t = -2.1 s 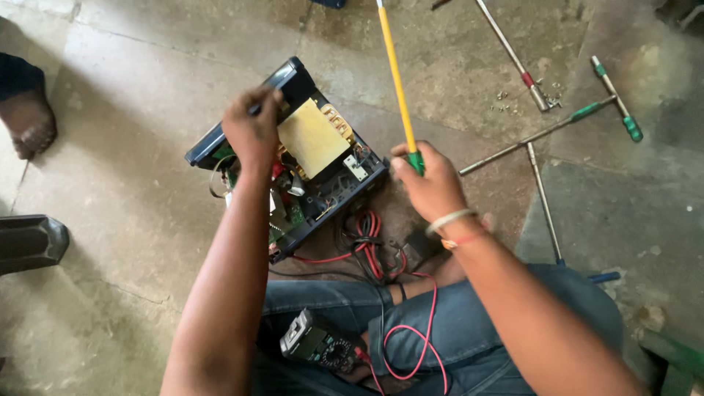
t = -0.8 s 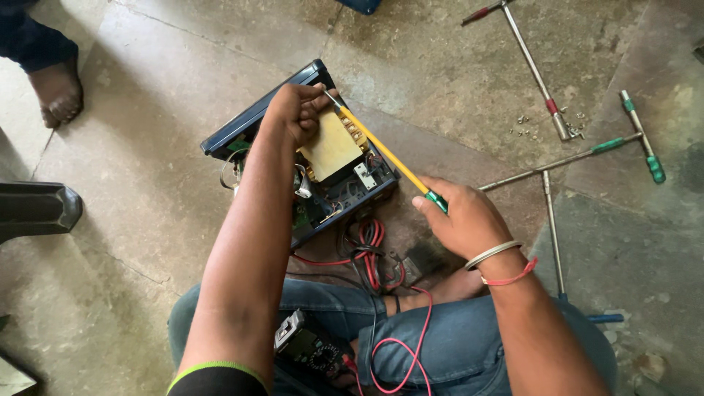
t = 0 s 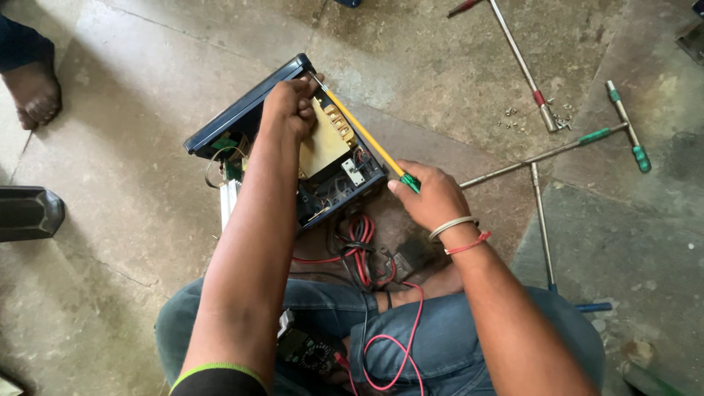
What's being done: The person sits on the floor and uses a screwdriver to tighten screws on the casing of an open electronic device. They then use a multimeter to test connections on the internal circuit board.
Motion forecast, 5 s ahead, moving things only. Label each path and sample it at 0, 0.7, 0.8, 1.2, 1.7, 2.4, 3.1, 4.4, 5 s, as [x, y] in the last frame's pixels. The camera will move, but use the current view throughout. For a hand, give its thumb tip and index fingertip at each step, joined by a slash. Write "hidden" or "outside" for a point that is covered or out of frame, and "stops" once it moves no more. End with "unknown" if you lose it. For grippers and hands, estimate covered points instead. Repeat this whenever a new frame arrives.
left hand: [304, 82]/[311, 77] [306, 83]/[311, 71] [310, 83]/[314, 70] [325, 83]/[324, 75] [321, 74]/[321, 79] [303, 88]/[275, 42] [303, 71]/[291, 48] stops
right hand: [392, 184]/[400, 162] [393, 181]/[398, 162] [391, 182]/[394, 170] [389, 184]/[394, 184] stops

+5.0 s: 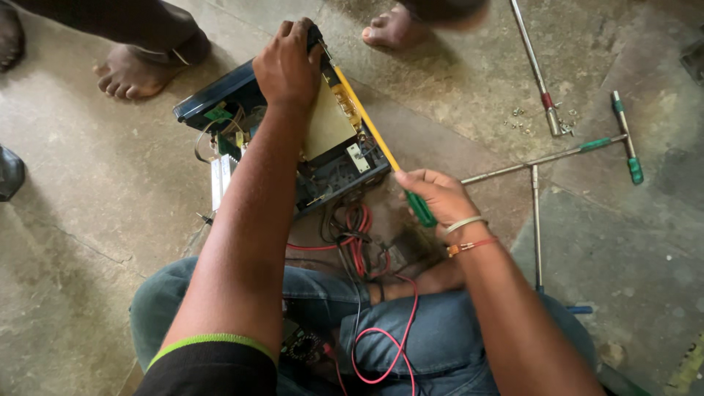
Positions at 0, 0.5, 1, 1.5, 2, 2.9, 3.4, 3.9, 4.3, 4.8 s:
right hand: [404, 174]/[405, 182] [413, 162]/[404, 181] [397, 175]/[398, 184] [409, 167]/[399, 184] [415, 160]/[418, 173] [421, 156]/[414, 176] [410, 162]/[407, 180] [409, 163]/[412, 179] [405, 168]/[402, 176] [408, 163]/[399, 184]

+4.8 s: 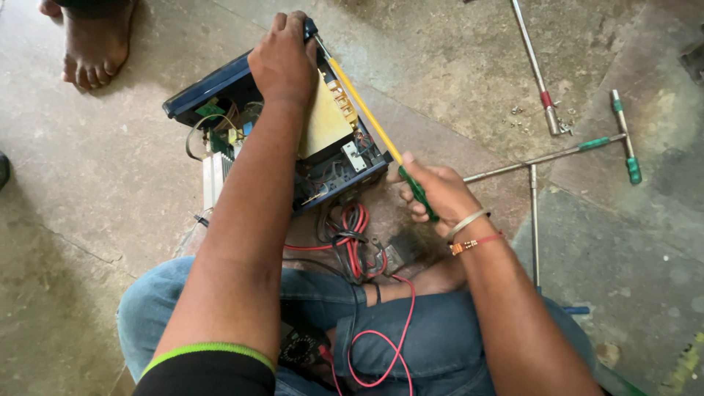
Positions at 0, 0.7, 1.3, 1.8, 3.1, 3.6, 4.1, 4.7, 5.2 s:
yellow screwdriver with green handle: [376, 125] [372, 127] [370, 128] [366, 128] [367, 126] [370, 130] [420, 100] [392, 105] [375, 125]
left hand: [314, 41]/[302, 18] [316, 42]/[303, 18] [315, 41]/[304, 18] [312, 40]/[299, 18] [310, 40]/[296, 26] [308, 48]/[299, 27] [306, 64]/[313, 29] [316, 55]/[321, 27] [281, 38]/[287, 5]
right hand: [409, 160]/[399, 181] [401, 165]/[396, 181] [392, 170]/[389, 183] [393, 168]/[389, 183] [392, 168]/[390, 173] [401, 156]/[385, 172] [432, 131]/[419, 145] [411, 148]/[405, 158] [410, 178]/[409, 175]

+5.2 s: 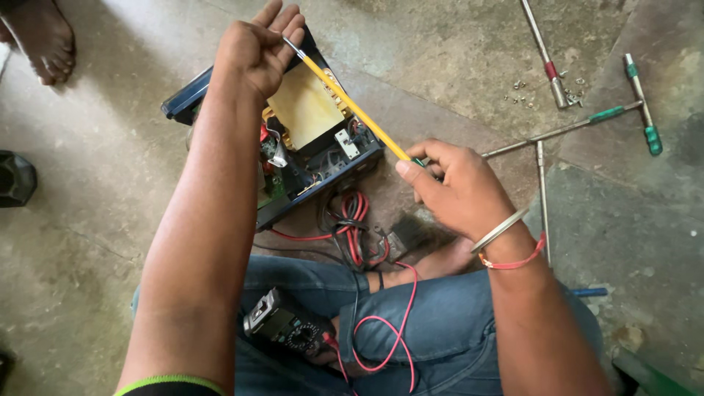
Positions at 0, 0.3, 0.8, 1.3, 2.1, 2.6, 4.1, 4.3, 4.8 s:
yellow screwdriver with green handle: [364, 117] [367, 118] [371, 121] [388, 110] [388, 106] [386, 113] [381, 115] [382, 112] [382, 119]
left hand: [274, 34]/outside [279, 39]/[286, 7] [282, 40]/[283, 5] [296, 21]/[301, 28] [313, 52]/[319, 52] [301, 42]/[321, 50] [317, 42]/[319, 30] [306, 41]/outside [295, 47]/[275, 25]
right hand: [402, 169]/[404, 166] [408, 172]/[414, 162] [402, 175]/[417, 154] [416, 163]/[433, 142] [411, 153]/[425, 140] [404, 155]/[418, 140] [403, 150]/[403, 147] [409, 146]/[404, 145] [413, 144]/[409, 161]

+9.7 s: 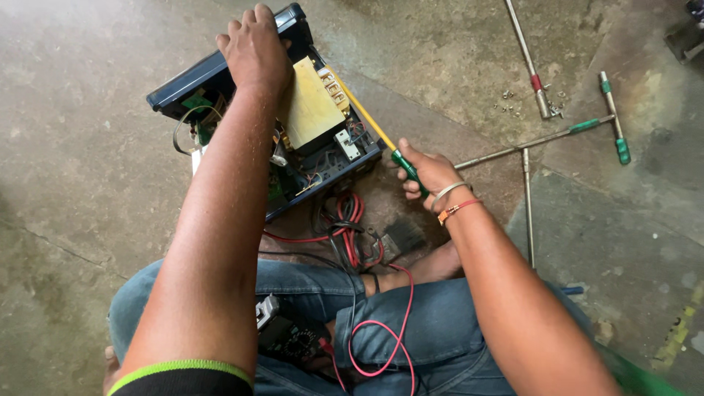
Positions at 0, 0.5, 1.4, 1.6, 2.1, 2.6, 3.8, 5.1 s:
left hand: [284, 43]/[264, 19] [283, 43]/[262, 18] [285, 46]/[269, 21] [283, 47]/[267, 22] [285, 47]/[271, 27] [281, 44]/[271, 28] [282, 46]/[272, 31] [287, 47]/[271, 19]
right hand: [401, 145]/[398, 165] [395, 151]/[398, 159] [402, 147]/[399, 163] [396, 151]/[397, 159] [401, 150]/[399, 166] [401, 149]/[396, 164] [390, 164]/[391, 147] [403, 161]/[404, 151]

